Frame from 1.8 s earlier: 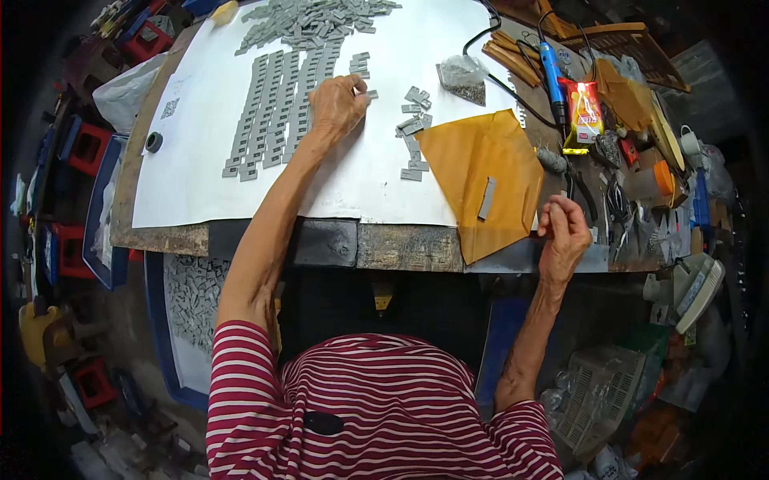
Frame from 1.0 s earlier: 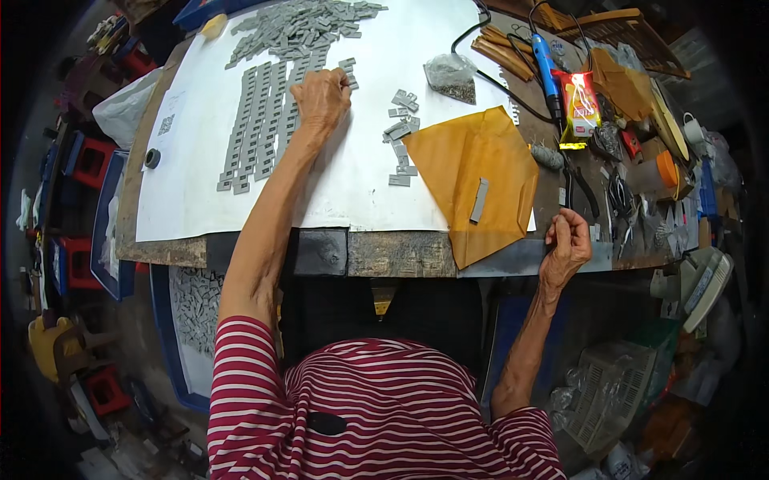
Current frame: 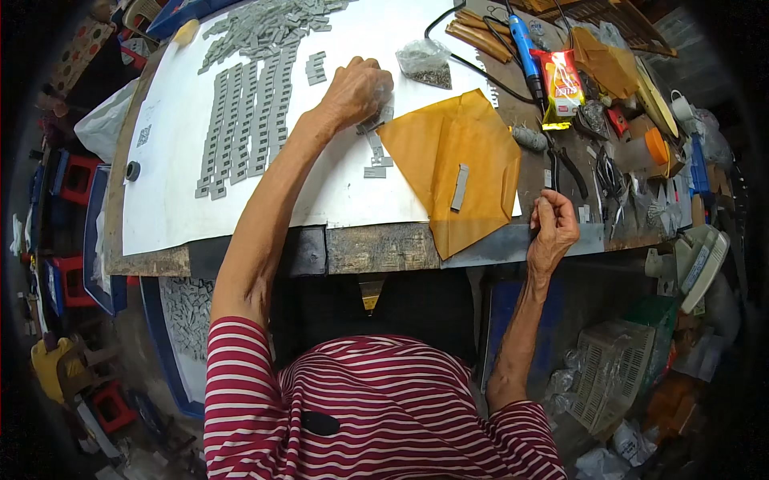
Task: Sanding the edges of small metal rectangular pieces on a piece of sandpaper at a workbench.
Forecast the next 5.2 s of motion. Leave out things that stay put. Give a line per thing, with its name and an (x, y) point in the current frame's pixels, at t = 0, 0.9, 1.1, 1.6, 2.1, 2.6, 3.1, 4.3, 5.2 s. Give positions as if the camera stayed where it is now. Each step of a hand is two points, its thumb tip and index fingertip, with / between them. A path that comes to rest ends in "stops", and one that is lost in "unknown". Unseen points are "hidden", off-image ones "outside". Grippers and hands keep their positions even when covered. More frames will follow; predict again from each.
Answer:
small gray rectangular metal piece: hidden (365, 106) (354, 120) (362, 125) (366, 131) (373, 138) (375, 142) (392, 152) (386, 147)
left hand: (380, 95)/(385, 89) (365, 108)/(371, 97) (357, 125)/(362, 114) (362, 130)/(366, 120) (366, 135)/(368, 129) (371, 141)/(373, 135) (373, 143)/(380, 134) (381, 150)/(388, 144) (380, 147)/(386, 143)
right hand: (545, 200)/(544, 193) (541, 188)/(541, 181) (496, 165)/(494, 159) (475, 164)/(477, 159) (477, 162)/(478, 159) (478, 163)/(478, 158) (468, 153)/(467, 156) (417, 145)/(416, 143) (406, 150)/(403, 149)

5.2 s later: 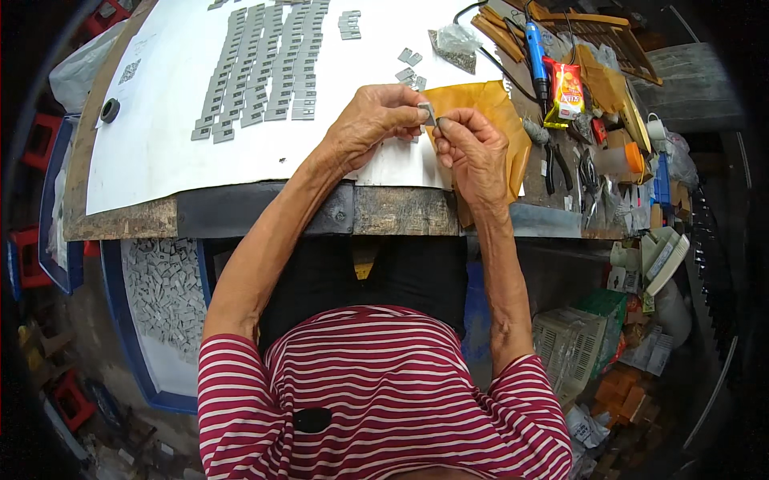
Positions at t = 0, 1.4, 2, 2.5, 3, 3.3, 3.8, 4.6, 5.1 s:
small gray rectangular metal piece: (428, 114) (439, 126) (436, 135) (435, 136) (434, 138) (437, 138) (441, 130) (364, 48) (357, 43)
left hand: (426, 112)/(427, 111) (431, 124)/(432, 119) (427, 128)/(430, 128) (428, 132)/(430, 131) (430, 132)/(430, 130) (431, 133)/(431, 128) (429, 137)/(431, 121) (352, 54)/(349, 48) (342, 49)/(336, 43)
right hand: (447, 121)/(443, 119) (456, 129)/(454, 124) (446, 136)/(447, 134) (443, 138)/(443, 136) (440, 137)/(441, 135) (443, 133)/(443, 135) (448, 126)/(447, 129) (518, 139)/(510, 136) (532, 154)/(527, 153)

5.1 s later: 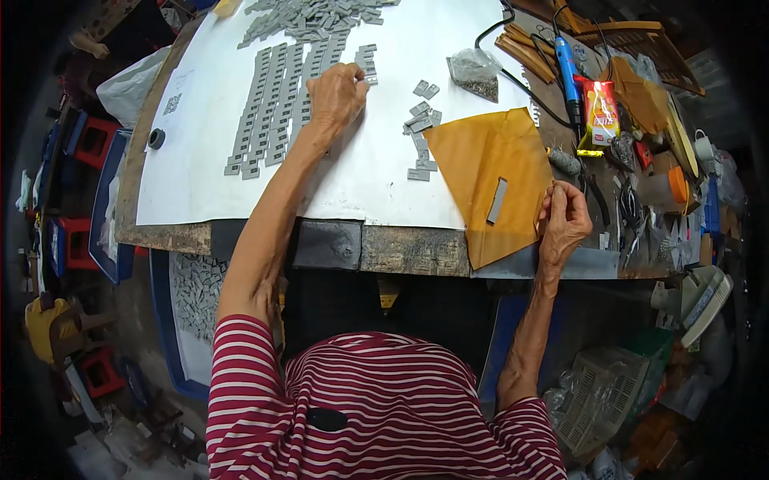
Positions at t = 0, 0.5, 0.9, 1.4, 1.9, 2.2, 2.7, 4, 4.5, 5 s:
small gray rectangular metal piece: (421, 88) (421, 88) (417, 90) (412, 94) (407, 98) (401, 122) (418, 134) (425, 147) stops
left hand: (364, 84)/(358, 78) (386, 83)/(382, 74) (422, 91)/(409, 87) (416, 87)/(413, 80) (400, 100)/(399, 99) (397, 124)/(400, 122) (410, 140)/(414, 137) (420, 152)/(424, 146) stops
right hand: (559, 188)/(554, 187) (553, 189)/(551, 186) (545, 191)/(545, 188) (544, 191)/(544, 189) (547, 187)/(547, 184) (525, 182)/(526, 177) (511, 180)/(514, 177) stops

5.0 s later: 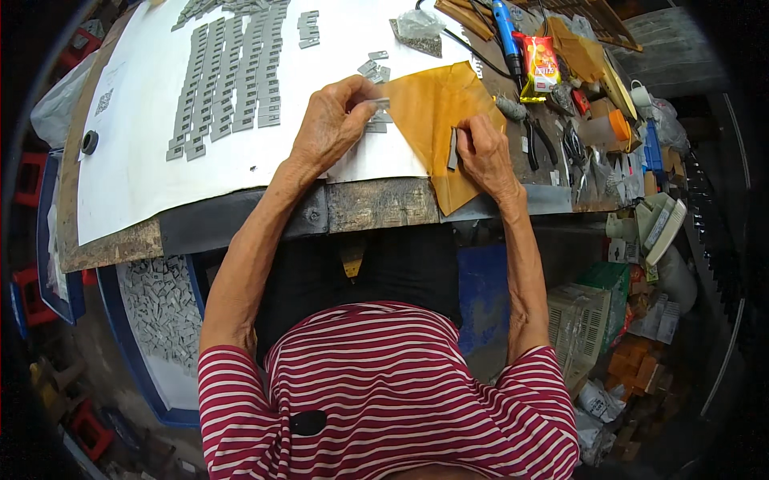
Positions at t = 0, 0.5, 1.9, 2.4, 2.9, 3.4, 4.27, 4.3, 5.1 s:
small gray rectangular metal piece: (380, 102) (381, 104) (394, 114) (397, 115) (402, 116) (399, 118) (394, 115) (394, 115) (403, 121)
left hand: (372, 107)/(376, 101) (374, 108)/(378, 103) (387, 112)/(391, 109) (386, 113)/(392, 110) (389, 115)/(391, 114) (389, 112)/(395, 107) (389, 111)/(393, 103) (388, 112)/(393, 103) (399, 122)/(399, 114)
right hand: (463, 132)/(469, 129) (471, 127)/(471, 128) (418, 113)/(414, 104) (418, 115)/(411, 108) (419, 116)/(414, 107) (415, 117)/(412, 108) (410, 115)/(406, 113) (409, 115)/(405, 113) (416, 120)/(410, 118)

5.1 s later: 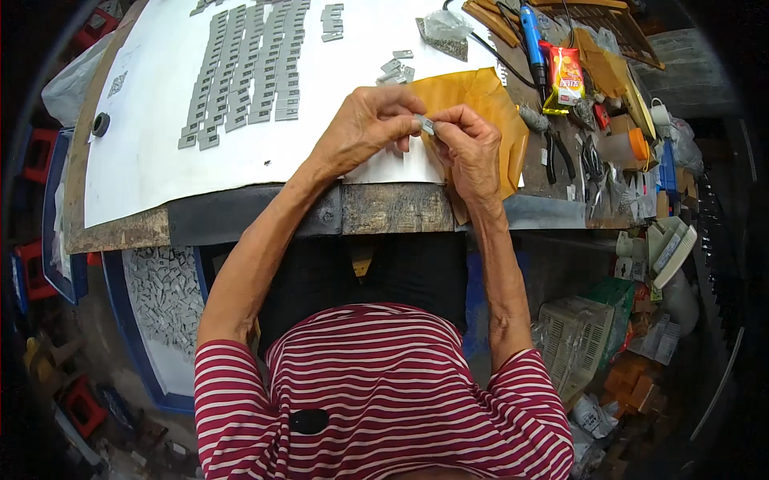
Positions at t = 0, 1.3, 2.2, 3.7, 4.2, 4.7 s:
small gray rectangular metal piece: (425, 125) (336, 49) (333, 40) (311, 43) stops
small gray rectangular metal piece: (402, 54) (402, 54) (402, 54) (402, 54) (402, 54) (381, 54)
left hand: (421, 125)/(421, 117) (329, 52)/(326, 47) (323, 44)/(327, 36) (371, 25)/(374, 11) (399, 51)/(396, 45) (376, 50)/(371, 46)
right hand: (438, 124)/(432, 122) (521, 146)/(518, 140) (511, 155)/(511, 150) (502, 154)/(501, 148) stops

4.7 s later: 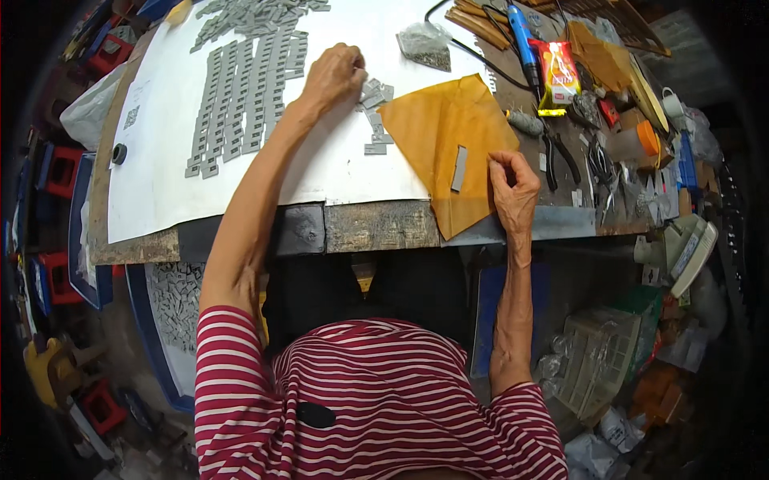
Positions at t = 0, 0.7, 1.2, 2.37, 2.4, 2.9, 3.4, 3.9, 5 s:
small gray rectangular metal piece: (362, 74) (337, 114) (338, 112) (344, 114) (346, 115) (376, 143) (378, 151) (381, 153) (389, 181)
left hand: (360, 71)/(355, 68) (337, 116)/(341, 104) (340, 115)/(343, 104) (346, 118)/(353, 107) (347, 118)/(354, 107) (372, 142)/(384, 125) (374, 160)/(388, 140) (375, 159)/(388, 142) (384, 177)/(392, 176)
right hand: (495, 161)/(495, 156) (476, 145)/(473, 139) (472, 148)/(471, 143) (478, 150)/(480, 147) (478, 151)/(480, 148) (483, 142)/(480, 148) (431, 144)/(430, 145) (404, 151)/(403, 148) (399, 180)/(404, 169)

